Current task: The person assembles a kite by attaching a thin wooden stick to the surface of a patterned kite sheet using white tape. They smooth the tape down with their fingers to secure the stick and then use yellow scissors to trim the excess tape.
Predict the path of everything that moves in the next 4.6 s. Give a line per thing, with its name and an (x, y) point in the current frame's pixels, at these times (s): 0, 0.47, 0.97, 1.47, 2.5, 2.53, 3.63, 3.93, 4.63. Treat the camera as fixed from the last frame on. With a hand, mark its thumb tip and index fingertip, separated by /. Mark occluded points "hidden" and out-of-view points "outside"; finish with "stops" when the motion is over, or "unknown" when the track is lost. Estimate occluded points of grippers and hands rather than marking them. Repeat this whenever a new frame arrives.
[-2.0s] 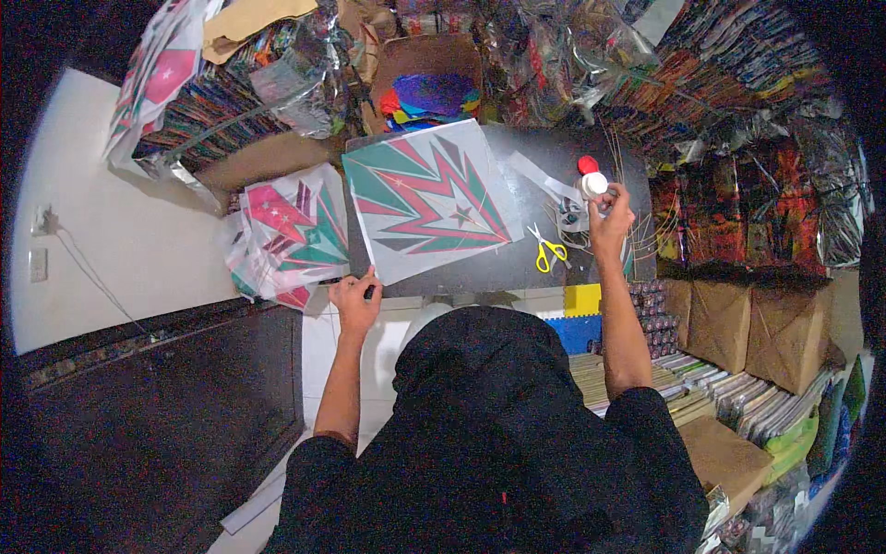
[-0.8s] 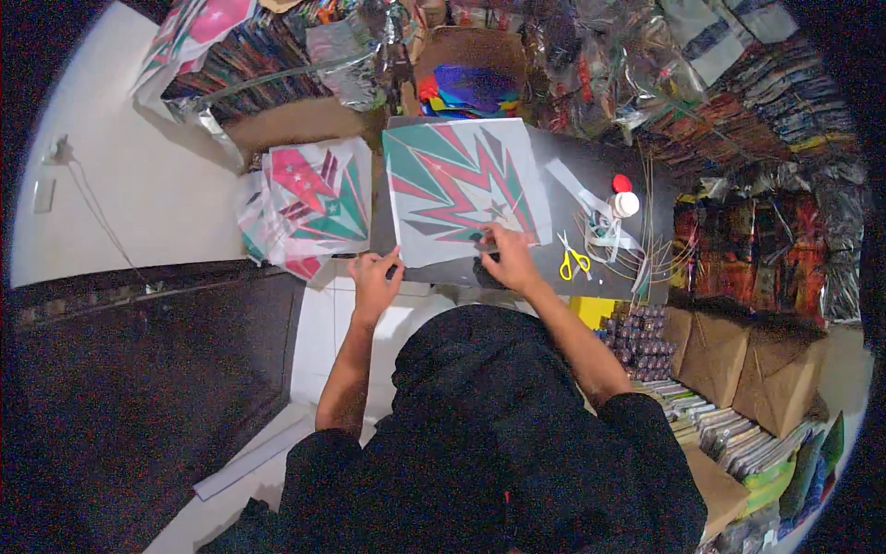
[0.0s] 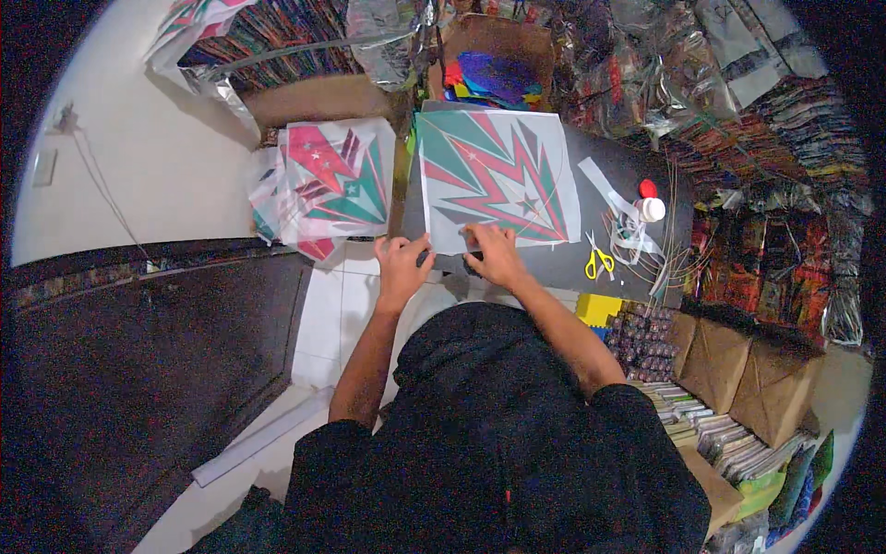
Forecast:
right hand: (468, 259)/(467, 231) (459, 261)/(457, 248) (458, 261)/(457, 246) (461, 258)/(461, 248) (447, 259)/(446, 240) (448, 258)/(447, 240) (463, 259)/(466, 247) (463, 260)/(463, 243) (451, 259)/(451, 247)

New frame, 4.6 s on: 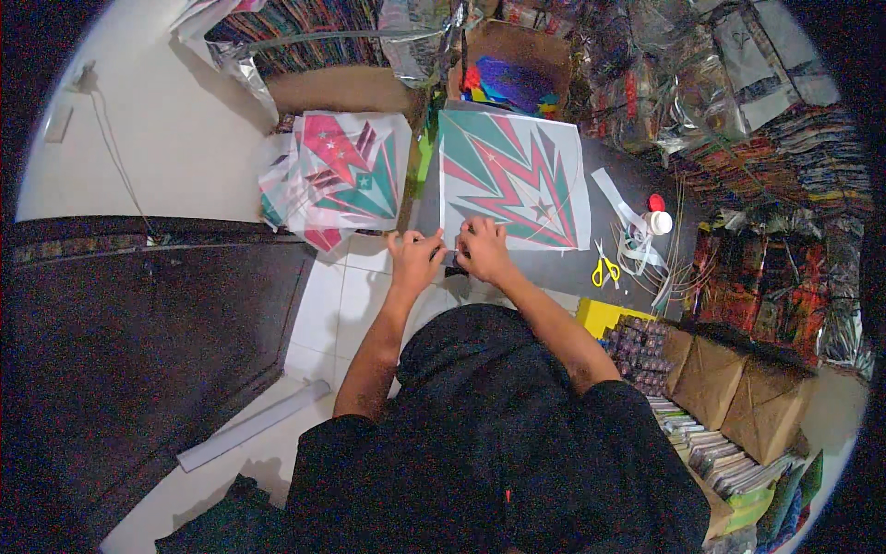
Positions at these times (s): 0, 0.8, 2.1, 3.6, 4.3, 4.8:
left hand: (445, 252)/(443, 235) (445, 252)/(442, 236) (444, 244)/(440, 239) (442, 248)/(450, 250) stops
right hand: (461, 257)/(462, 245) (481, 256)/(486, 228) (478, 256)/(486, 227) (505, 248)/(513, 219) (481, 283)/(476, 264) (475, 290)/(471, 270)

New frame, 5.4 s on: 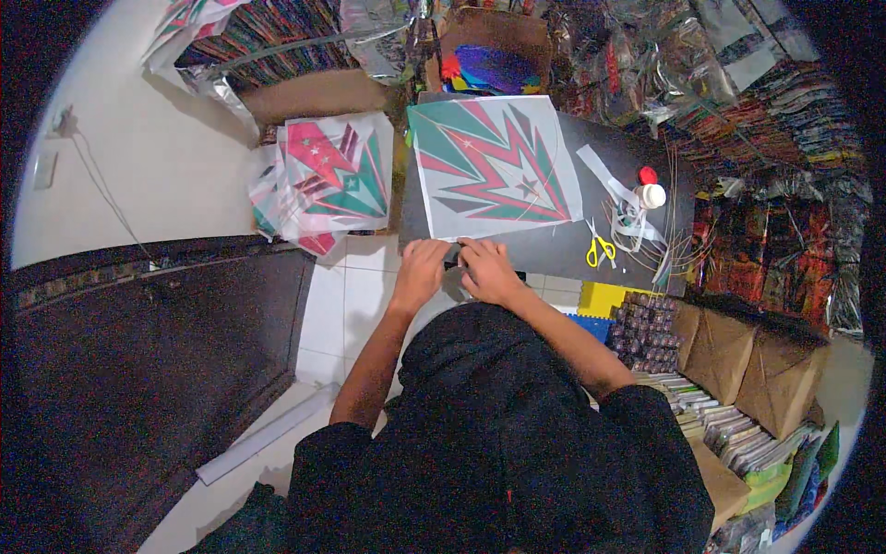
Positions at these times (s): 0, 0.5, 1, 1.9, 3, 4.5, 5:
right hand: (467, 279)/(465, 262) (474, 282)/(472, 273) (492, 281)/(493, 271) (484, 258)/(484, 239) (473, 250)/(477, 236) (488, 247)/(488, 233) (480, 243)/(479, 227)

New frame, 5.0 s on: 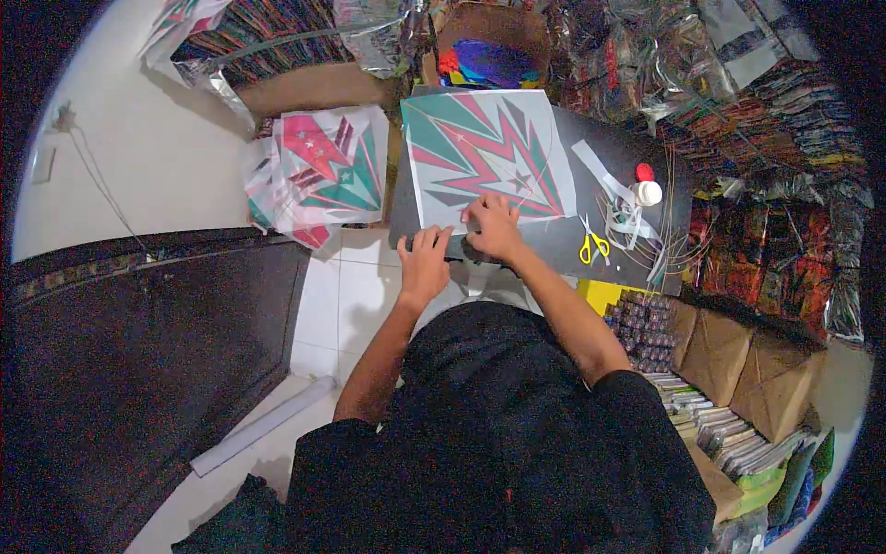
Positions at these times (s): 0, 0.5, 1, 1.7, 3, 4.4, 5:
right hand: (472, 237)/(471, 221) (483, 270)/(476, 258) (481, 272)/(473, 258) (478, 274)/(473, 258) (486, 267)/(481, 254) (558, 244)/(564, 230) (551, 233)/(553, 214)

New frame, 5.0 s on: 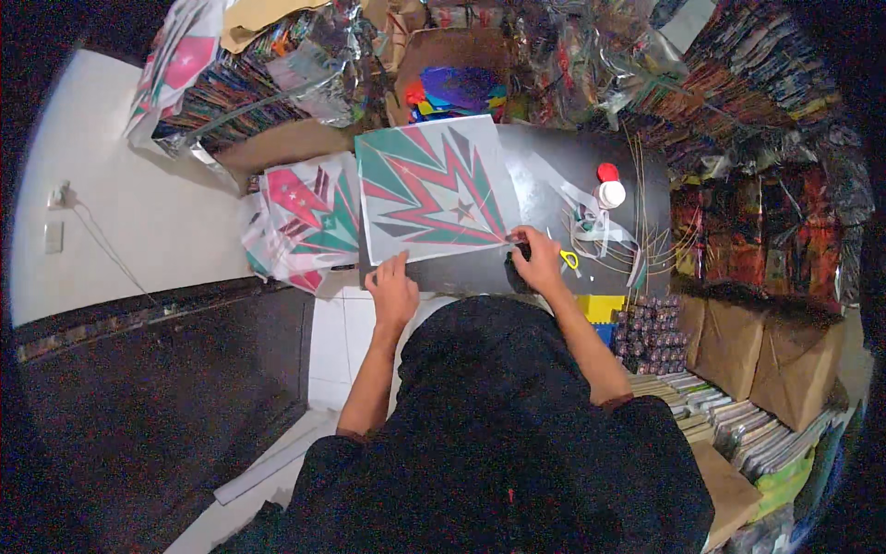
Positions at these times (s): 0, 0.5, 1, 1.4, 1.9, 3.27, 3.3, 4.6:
left hand: (409, 283)/(407, 253) (419, 290)/(418, 258) (423, 290)/(424, 256) (421, 290)/(423, 254) (426, 287)/(431, 256) (432, 281)/(430, 253) (434, 278)/(433, 252) (477, 259)/(480, 247)
right hand: (515, 252)/(514, 232) (511, 254)/(509, 235) (511, 253)/(512, 233) (510, 252)/(512, 233) (508, 251)/(508, 232) (509, 246)/(510, 230) (508, 246)/(510, 230) (497, 263)/(495, 249)

